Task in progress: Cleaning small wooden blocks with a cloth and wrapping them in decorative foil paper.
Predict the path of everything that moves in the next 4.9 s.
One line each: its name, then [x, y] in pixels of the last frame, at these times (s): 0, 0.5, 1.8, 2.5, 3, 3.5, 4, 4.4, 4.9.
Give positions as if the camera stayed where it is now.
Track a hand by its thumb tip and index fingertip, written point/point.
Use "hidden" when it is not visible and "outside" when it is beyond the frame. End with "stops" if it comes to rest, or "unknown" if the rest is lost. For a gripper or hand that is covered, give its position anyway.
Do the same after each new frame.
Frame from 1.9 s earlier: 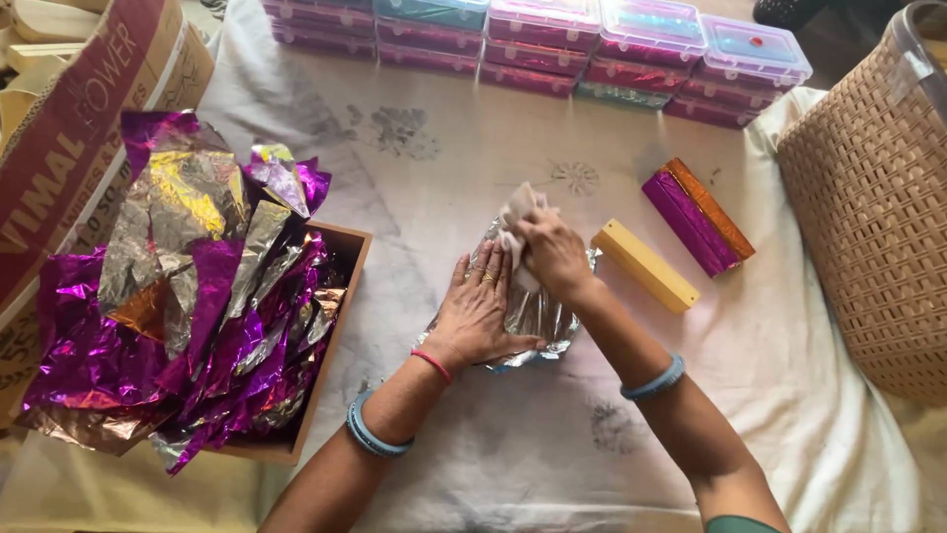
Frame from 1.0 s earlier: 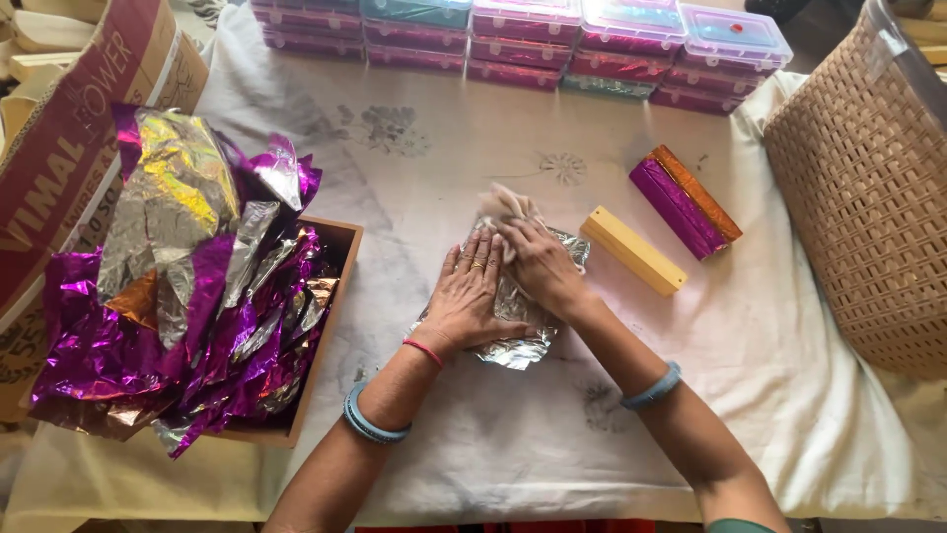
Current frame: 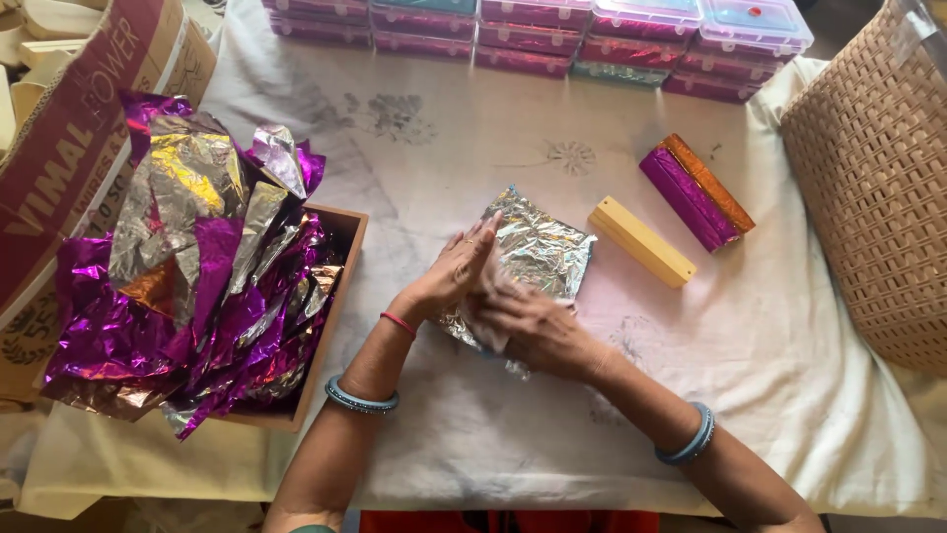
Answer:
pale pink cloth: [496, 303] [486, 400] [575, 231] [534, 193] [492, 256] [506, 388] [800, 342] [834, 356] [834, 356]
blue and silver foil sheet: [521, 269] [519, 281] [515, 288] [512, 295] [525, 266] [521, 269] [516, 291] [511, 283] [525, 277]
left hand: [486, 240]/[494, 213] [522, 281]/[511, 232] [529, 294]/[493, 228] [527, 296]/[499, 232] [480, 219]/[470, 182] [534, 297]/[534, 255] [541, 313]/[535, 256] [540, 314]/[532, 254] [513, 311]/[525, 254]
right hand: [502, 340]/[475, 312] [534, 420]/[511, 415] [563, 282]/[572, 243] [515, 240]/[519, 205] [483, 299]/[471, 258] [513, 399]/[476, 375] [786, 354]/[781, 322] [565, 264]/[582, 230] [577, 251]/[570, 234]

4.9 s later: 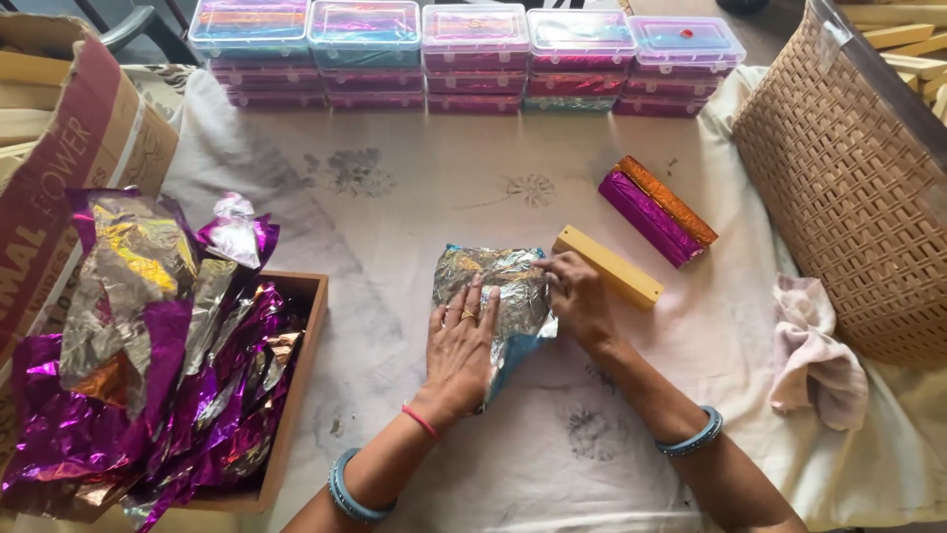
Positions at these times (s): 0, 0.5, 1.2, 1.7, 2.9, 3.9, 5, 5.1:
blue and silver foil sheet: [496, 308] [492, 316] [494, 315] [495, 322] [499, 333] stops
yellow wooden block: [610, 266] [610, 266] [610, 266] [592, 258] [473, 260] [478, 272] [493, 275] [494, 275]
left hand: [489, 343]/[493, 285] [516, 356]/[490, 288] [522, 335]/[509, 284] [520, 368]/[520, 291] [534, 376]/[518, 295] [537, 360]/[506, 318] [449, 256]/[434, 220] [449, 252]/[439, 223]
right hand: [543, 276]/[535, 261] [490, 325]/[499, 280] [509, 354]/[509, 273] [588, 267]/[600, 230] [498, 274]/[480, 242] [493, 284]/[482, 251] [529, 274]/[527, 233] [529, 274]/[527, 230]

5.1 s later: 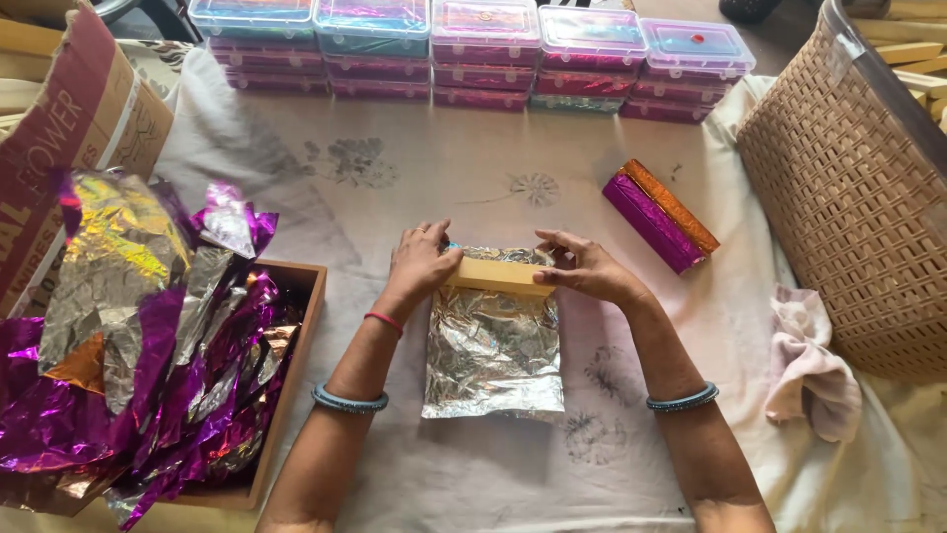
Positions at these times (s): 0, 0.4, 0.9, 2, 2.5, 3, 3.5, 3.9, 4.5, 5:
blue and silver foil sheet: [494, 338] [500, 328] [502, 332] [499, 331] [499, 332] [494, 334] [502, 323] [506, 324] [510, 325] [508, 312]
yellow wooden block: [500, 277] [502, 281] [501, 291] [503, 316] [504, 318] [499, 314] [504, 317] [510, 319] [510, 318] hidden
left hand: [455, 250]/[445, 220] [458, 252]/[454, 247] [457, 267]/[455, 262] [455, 303]/[457, 296] [450, 306]/[457, 301] [455, 305]/[444, 306] [488, 311]/[485, 275] [478, 315]/[483, 306] [482, 316]/[476, 313] [483, 302]/[478, 263]
right hand: [537, 278]/[536, 232] [536, 280]/[536, 247] [539, 294]/[550, 282] [552, 315]/[556, 312] [547, 299]/[560, 299] [543, 319]/[540, 278] [550, 315]/[541, 284] stops

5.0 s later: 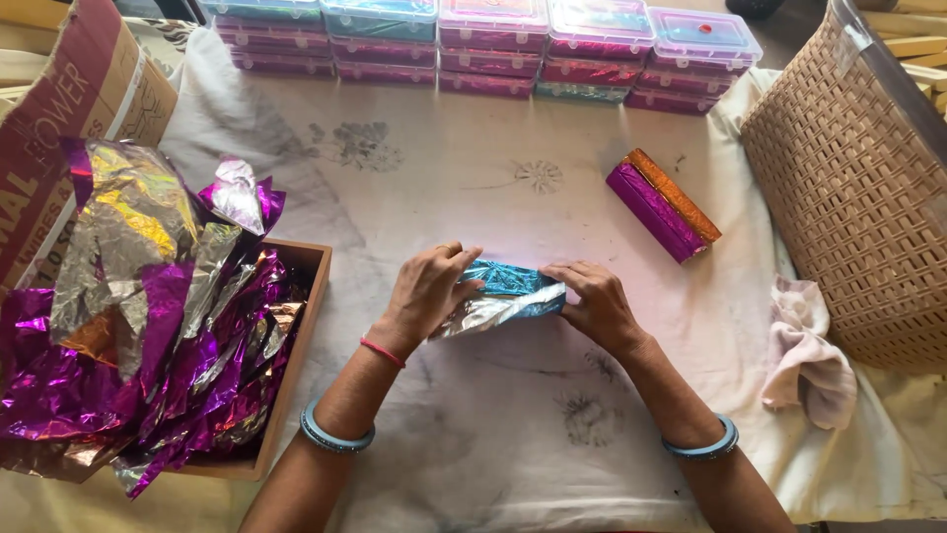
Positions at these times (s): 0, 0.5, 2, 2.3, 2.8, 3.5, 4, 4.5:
left hand: [481, 284]/[477, 245] [481, 287]/[469, 255] [478, 290]/[471, 258] [455, 281]/[447, 249] [484, 262]/[477, 224] [482, 281]/[478, 256] [480, 296]/[478, 270] [485, 305]/[483, 278]
right hand: [542, 303]/[543, 269] [545, 296]/[548, 271] [532, 296]/[527, 258] [526, 293]/[530, 259] [525, 293]/[530, 260] [533, 294]/[530, 263] [522, 295]/[526, 272] [520, 305]/[521, 269]

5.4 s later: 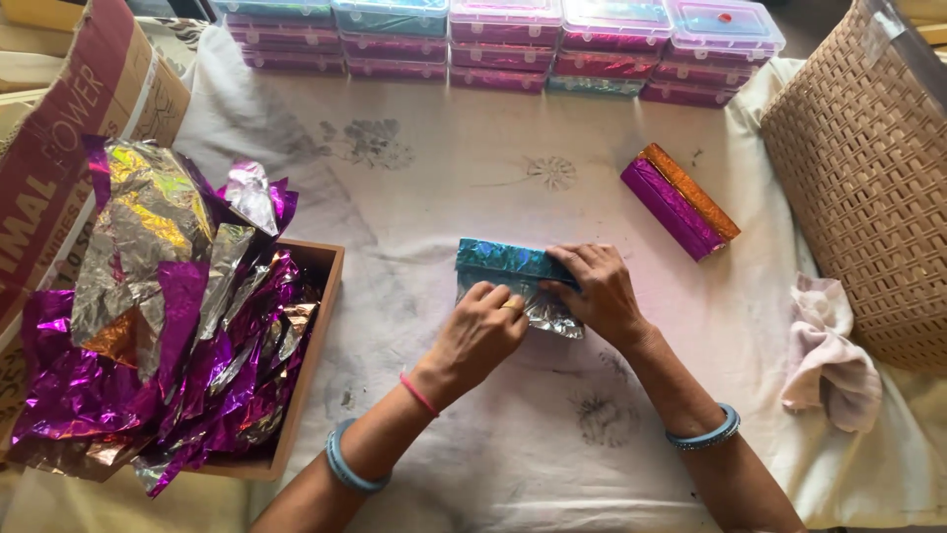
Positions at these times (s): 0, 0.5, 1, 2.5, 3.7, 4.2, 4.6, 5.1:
left hand: [512, 324]/[509, 328] [518, 315]/[519, 316] [536, 305]/[506, 309] [504, 279]/[506, 247] [496, 268]/[496, 227] [491, 279]/[467, 244] [490, 267]/[468, 243] [475, 267]/[467, 252]

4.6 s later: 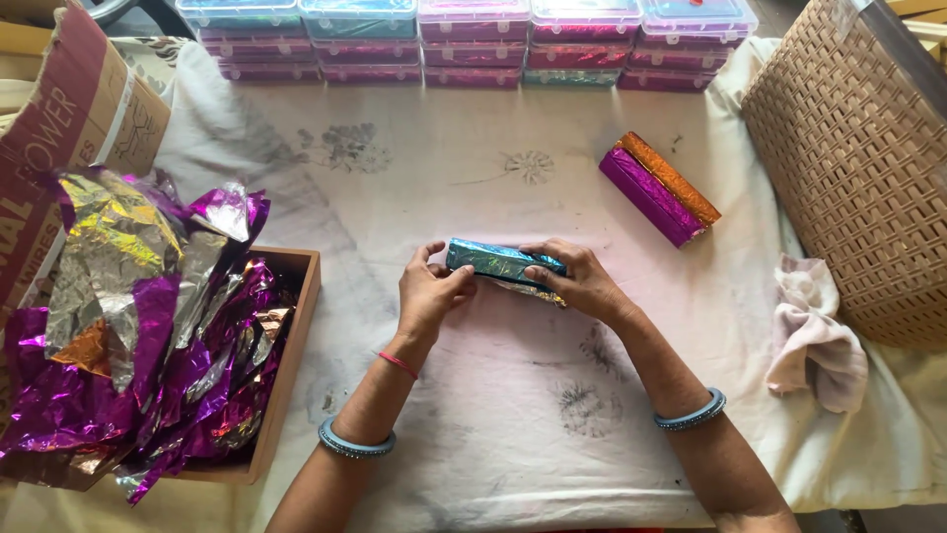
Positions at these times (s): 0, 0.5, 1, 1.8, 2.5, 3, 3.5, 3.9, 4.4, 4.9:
left hand: [469, 267]/[447, 244] [455, 268]/[447, 253] [469, 278]/[458, 260] [473, 274]/[474, 281] [444, 268]/[435, 257] [446, 267]/[437, 258] [489, 266]/[491, 236] [488, 284]/[488, 260] [483, 297]/[485, 255] [468, 299]/[460, 272]
right hand: [526, 273]/[521, 250] [525, 274]/[521, 251] [524, 272]/[520, 253] [517, 276]/[516, 250] [514, 277]/[514, 251] [510, 284]/[508, 255] [511, 292]/[508, 256] [516, 286]/[516, 254] [519, 299]/[517, 265] [542, 312]/[549, 280]

